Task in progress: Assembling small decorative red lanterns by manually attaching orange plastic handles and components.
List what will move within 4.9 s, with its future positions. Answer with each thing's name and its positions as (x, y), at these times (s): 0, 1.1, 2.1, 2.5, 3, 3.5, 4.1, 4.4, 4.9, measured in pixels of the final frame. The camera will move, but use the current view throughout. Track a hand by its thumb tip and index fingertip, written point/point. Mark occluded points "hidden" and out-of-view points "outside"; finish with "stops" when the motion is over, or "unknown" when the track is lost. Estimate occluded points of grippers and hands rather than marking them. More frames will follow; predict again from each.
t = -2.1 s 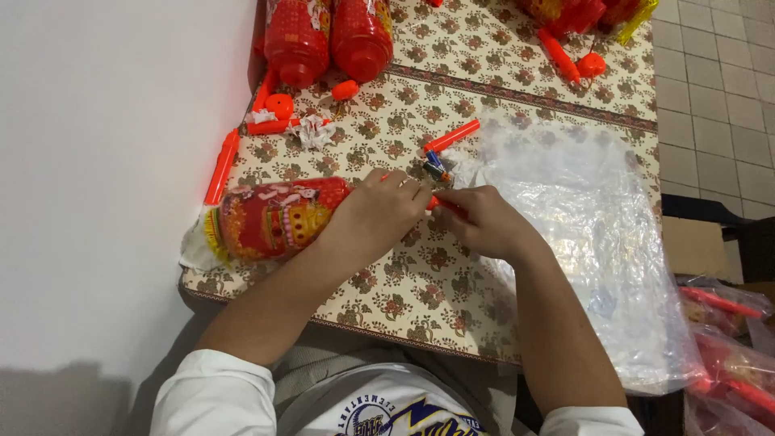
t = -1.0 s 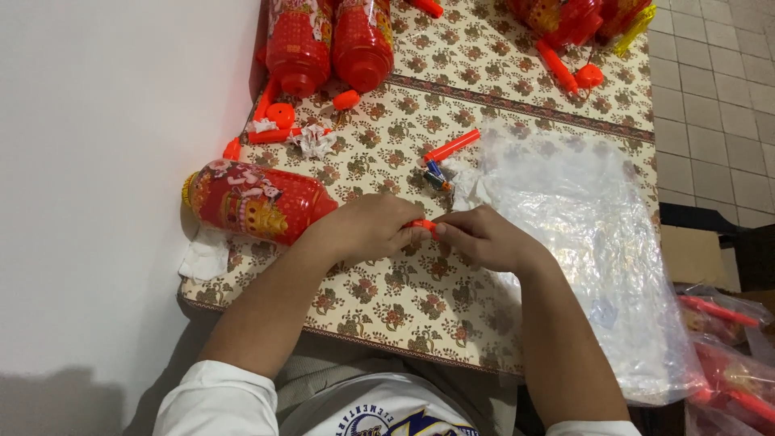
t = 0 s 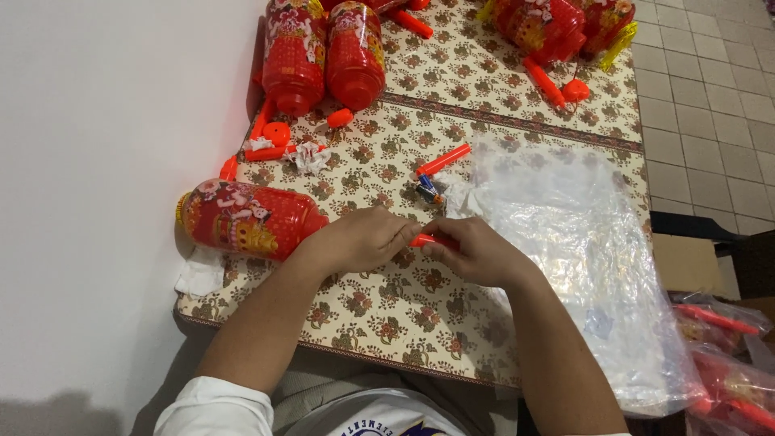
orange handle tube: (438, 242) (438, 239) (438, 237) (438, 236) (437, 234) (438, 233) (438, 230) (445, 207) (446, 201)
orange handle cap: (418, 240) (417, 235) (415, 235) (415, 233) (415, 231) (414, 232) (415, 225) (402, 219) (405, 245)
left hand: (420, 221)/(388, 255) (409, 225)/(393, 247) (410, 226)/(396, 247) (413, 224)/(396, 247) (413, 220)/(394, 243) (412, 222)/(396, 244) (410, 219)/(395, 240) (406, 224)/(392, 229) (408, 217)/(406, 201)
right hand: (421, 248)/(418, 242) (420, 234)/(417, 236) (426, 249)/(422, 229) (424, 248)/(421, 229) (422, 241)/(418, 226) (422, 243)/(417, 222) (422, 242)/(418, 217) (439, 204)/(436, 201) (435, 207)/(440, 193)

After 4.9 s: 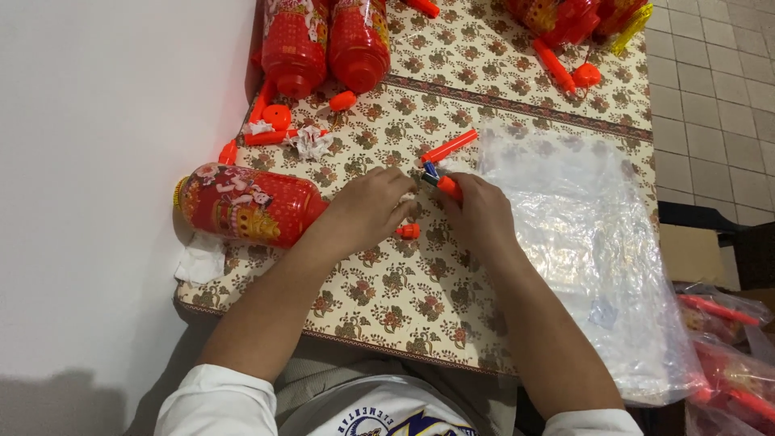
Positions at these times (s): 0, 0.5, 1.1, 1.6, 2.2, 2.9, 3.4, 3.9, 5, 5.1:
orange handle tube: (452, 189) (462, 197) (449, 211) (452, 211) (451, 210) (449, 214) (445, 214) (458, 207) (450, 218) (451, 216)
orange handle cap: (409, 231) (409, 231) (409, 231) (409, 231) (409, 231) (409, 231) (409, 231) (411, 235) (417, 211) (418, 208)
black and copper battery: (430, 179) (419, 179) (428, 199) hidden hidden hidden hidden hidden hidden hidden
blue battery: (430, 168) (430, 168) (430, 168) (430, 168) (424, 179) (423, 184) (433, 203) hidden hidden hidden
left hand: (413, 205)/(411, 188) (416, 179)/(424, 171) (427, 202)/(436, 191) (409, 191)/(440, 174) (417, 181)/(424, 177) (431, 184)/(432, 186) (441, 209)/(444, 190) (406, 254)/(417, 228) (426, 212)/(419, 214) (427, 212)/(422, 210)
right hand: (440, 194)/(446, 180) (444, 202)/(446, 180) (433, 222)/(429, 205) (442, 222)/(443, 211) (440, 221)/(443, 213) (438, 222)/(437, 214) (430, 226)/(432, 224) (445, 221)/(446, 217) (433, 227)/(431, 206) (435, 226)/(434, 204)

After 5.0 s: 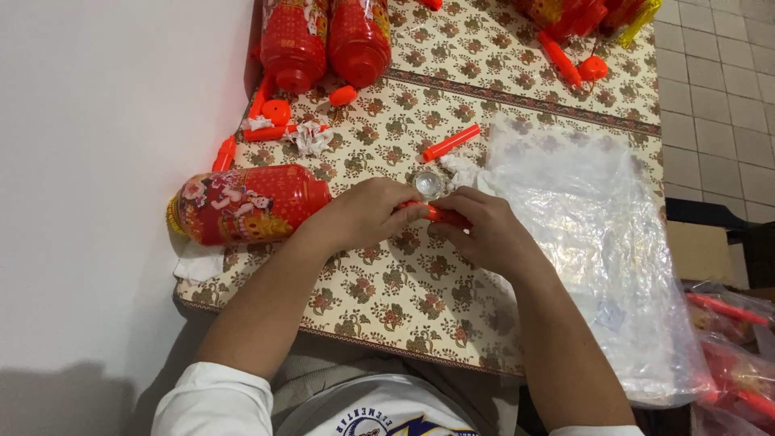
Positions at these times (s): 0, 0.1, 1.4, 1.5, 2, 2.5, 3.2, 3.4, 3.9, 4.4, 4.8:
right hand: (433, 225)/(431, 204) (436, 225)/(434, 202) (438, 221)/(441, 202) (440, 217)/(438, 202) (446, 217)/(451, 193) (456, 199)/(452, 205) (440, 213)/(439, 203) (443, 219)/(450, 199) (437, 214)/(439, 208) (437, 218)/(439, 213) (444, 211)/(439, 215)

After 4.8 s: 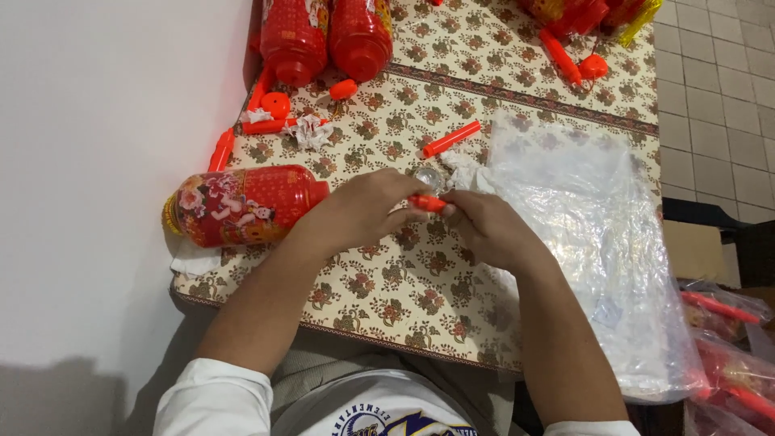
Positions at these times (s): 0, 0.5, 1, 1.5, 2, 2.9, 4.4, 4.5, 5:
red decorated lantern: (246, 206) (310, 193) (386, 188) (410, 198) (410, 201) (399, 220) stops
orange handle tube: (446, 207) (483, 169) (484, 181) (479, 190) (476, 189) (471, 197) (475, 197) (483, 200) (473, 201)
orange handle cap: (424, 202) (471, 150) (488, 147) (482, 158) (479, 160) (473, 173) (478, 172) (489, 171) (477, 173)
orange oval lantern piece: hidden (418, 165) (444, 98) (457, 103) (459, 108) (443, 129) stops
left hand: (422, 217)/(422, 197) (379, 246)/(377, 155) (402, 197)/(383, 115) (395, 166)/(407, 115) (394, 160)/(407, 118) (397, 155)/(410, 151) (387, 147)/(403, 142) stops
right hand: (444, 206)/(439, 210) (499, 167)/(472, 169) (490, 184)/(463, 162) (486, 191)/(453, 193) (489, 190)/(455, 199) (488, 187)/(453, 188) (504, 181)/(455, 194) (512, 179)/(465, 177) (491, 186)/(460, 175)

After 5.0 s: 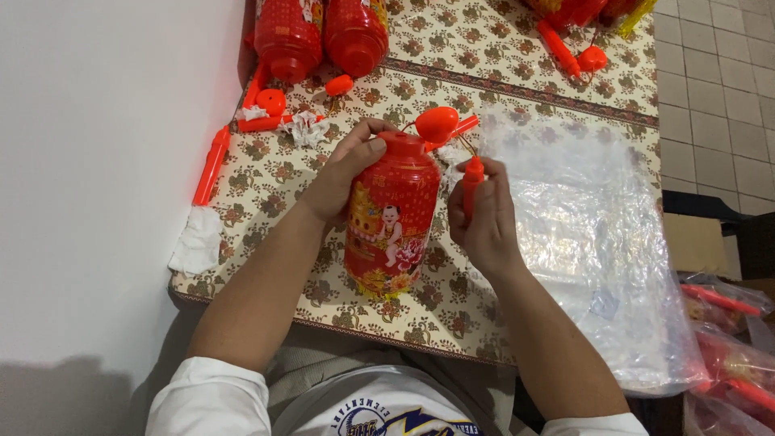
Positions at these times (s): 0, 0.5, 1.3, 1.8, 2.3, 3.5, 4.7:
red decorated lantern: (391, 213) (393, 213) (355, 219) (292, 201) (272, 197) stops
orange handle tube: (471, 195) (473, 194) (453, 190) (446, 205) (444, 231) (449, 218) (447, 216)
orange handle cap: (475, 167) (478, 167) (439, 180) (432, 195) (429, 228) (418, 210) (412, 207)
orange oval lantern piece: (436, 124) (437, 123) (405, 147) (401, 186) hidden hidden hidden
left hand: (384, 143)/(401, 138) (383, 142)/(400, 136) (383, 192)/(375, 167) (361, 232)/(362, 184) (431, 243)/(434, 220) (419, 223)/(417, 213) (412, 220)/(410, 213)
right hand: (489, 180)/(458, 170) (492, 180)/(464, 171) (452, 185)/(436, 198) (442, 194)/(440, 221) (427, 229)/(442, 253) (425, 230)/(428, 208) (428, 232)/(428, 204)

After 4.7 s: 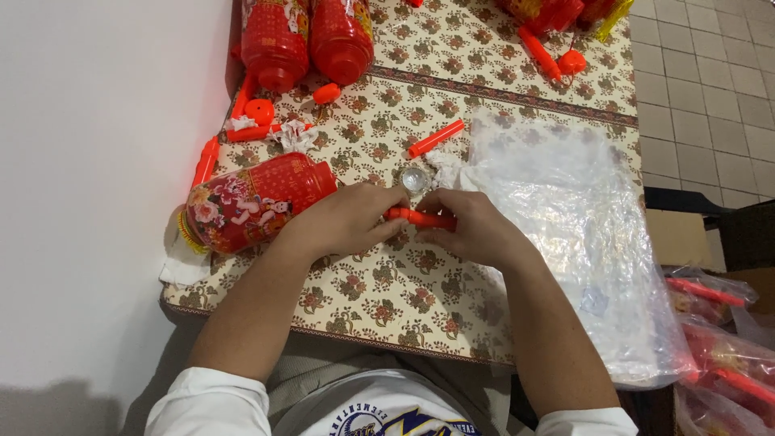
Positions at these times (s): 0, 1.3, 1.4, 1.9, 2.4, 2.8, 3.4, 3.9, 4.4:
red decorated lantern: (258, 202) (258, 202) (258, 202) (258, 202) (258, 202) (258, 202) (308, 217) (398, 212) (397, 210)
orange handle tube: (436, 220) (430, 218) (427, 219) (431, 221) (432, 222) (431, 221) (455, 176) (481, 174) (473, 178)
orange handle cap: (401, 213) (402, 215) (400, 215) (403, 217) (408, 219) (409, 217) (445, 157) (491, 142) (481, 147)
orange oval lantern piece: hidden hidden hidden hidden hidden hidden (397, 172) (445, 106) (437, 100)
left hand: (401, 226)/(399, 219) (399, 230)/(400, 214) (399, 228)/(402, 213) (401, 227)/(402, 219) (403, 229)/(402, 220) (405, 230)/(409, 212) (348, 248)/(355, 171) (401, 219)/(396, 137) (392, 188)/(394, 128)
right hand: (418, 237)/(417, 209) (420, 221)/(423, 220) (419, 218)/(423, 222) (419, 224)/(420, 226) (421, 220)/(421, 229) (423, 222)/(424, 232) (459, 179)/(441, 176) (491, 177)/(466, 164) (487, 177)/(456, 171)

